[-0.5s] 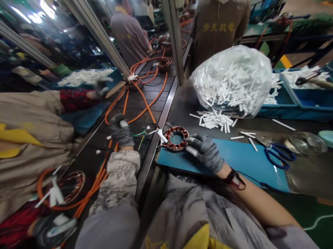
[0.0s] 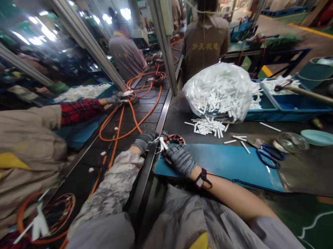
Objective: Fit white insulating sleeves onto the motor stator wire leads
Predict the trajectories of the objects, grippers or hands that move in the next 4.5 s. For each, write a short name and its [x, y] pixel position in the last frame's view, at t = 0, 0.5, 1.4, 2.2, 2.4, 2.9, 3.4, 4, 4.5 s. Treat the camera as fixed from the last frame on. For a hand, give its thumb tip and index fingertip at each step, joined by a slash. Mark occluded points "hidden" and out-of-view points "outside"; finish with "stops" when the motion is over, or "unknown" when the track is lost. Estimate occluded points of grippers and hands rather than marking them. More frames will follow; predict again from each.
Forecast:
copper-wound motor stator with orange cable: [175, 144] [184, 148] [190, 146] [191, 147] [192, 146] [189, 148] [188, 144] [187, 144] [188, 147]
left hand: [157, 139]/[157, 137] [173, 146]/[173, 142] [186, 143]/[190, 139] [190, 144]/[189, 147] [195, 146]/[190, 148] [196, 141]/[197, 126] [188, 140]/[190, 137] [190, 142]/[196, 134] [200, 145]/[203, 139]

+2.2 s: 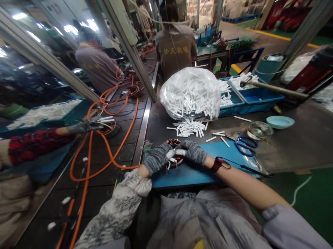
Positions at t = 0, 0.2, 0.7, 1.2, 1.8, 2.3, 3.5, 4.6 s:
white insulating sleeve: [225, 142] [225, 142] [225, 142] [225, 142] [225, 142] [225, 142] [225, 142] [194, 149]
left hand: [173, 150]/[173, 153] [179, 151]/[175, 153] [179, 145]/[178, 130] [170, 146]/[173, 143] [171, 149]/[177, 139] [183, 149]/[185, 142] [184, 157]/[185, 146] [183, 159]/[182, 150]
right hand: [174, 152]/[174, 153] [179, 151]/[176, 145] [193, 147]/[191, 144] [178, 153]/[171, 146] [174, 150]/[171, 149] [181, 152]/[182, 145] [191, 149]/[194, 157] [202, 150]/[199, 147]

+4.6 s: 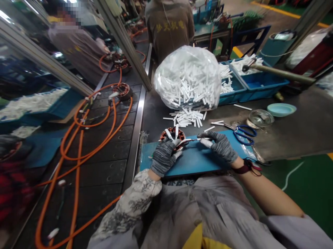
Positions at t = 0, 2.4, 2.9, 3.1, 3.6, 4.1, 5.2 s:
copper-wound motor stator with orange cable: [172, 140] [46, 230] stops
copper-wound motor stator with orange cable: [123, 91] [123, 91] [135, 115] [141, 127] [154, 154] [170, 150] [176, 157]
left hand: [180, 149]/[179, 141] [109, 123]/[97, 114] unknown
right hand: [200, 141]/[197, 138] [208, 155]/[202, 152] [203, 152]/[200, 150] [202, 152]/[199, 150] [200, 150]/[199, 149] [171, 168]/[163, 152] [181, 143]/[184, 144]

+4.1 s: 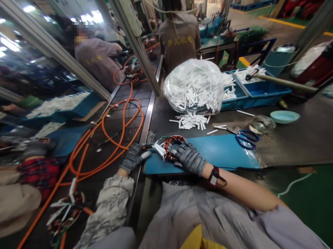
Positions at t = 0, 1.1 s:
copper-wound motor stator with orange cable: [174, 147] [179, 154]
left hand: [148, 149]/[148, 145] [183, 144]/[182, 143]
right hand: [174, 166]/[168, 150] [185, 142]/[187, 144]

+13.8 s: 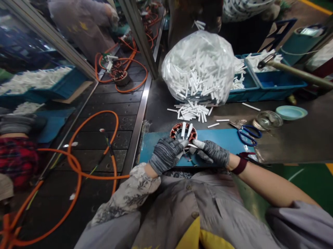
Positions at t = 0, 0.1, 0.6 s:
copper-wound motor stator with orange cable: [184, 136] [184, 136] [190, 144]
white insulating sleeve: [193, 146] [195, 146] [207, 160]
left hand: [182, 150]/[188, 142] [183, 149]/[187, 141] [201, 160]/[202, 160]
right hand: [192, 139]/[194, 155] [200, 135]/[197, 152] [220, 140]/[213, 143]

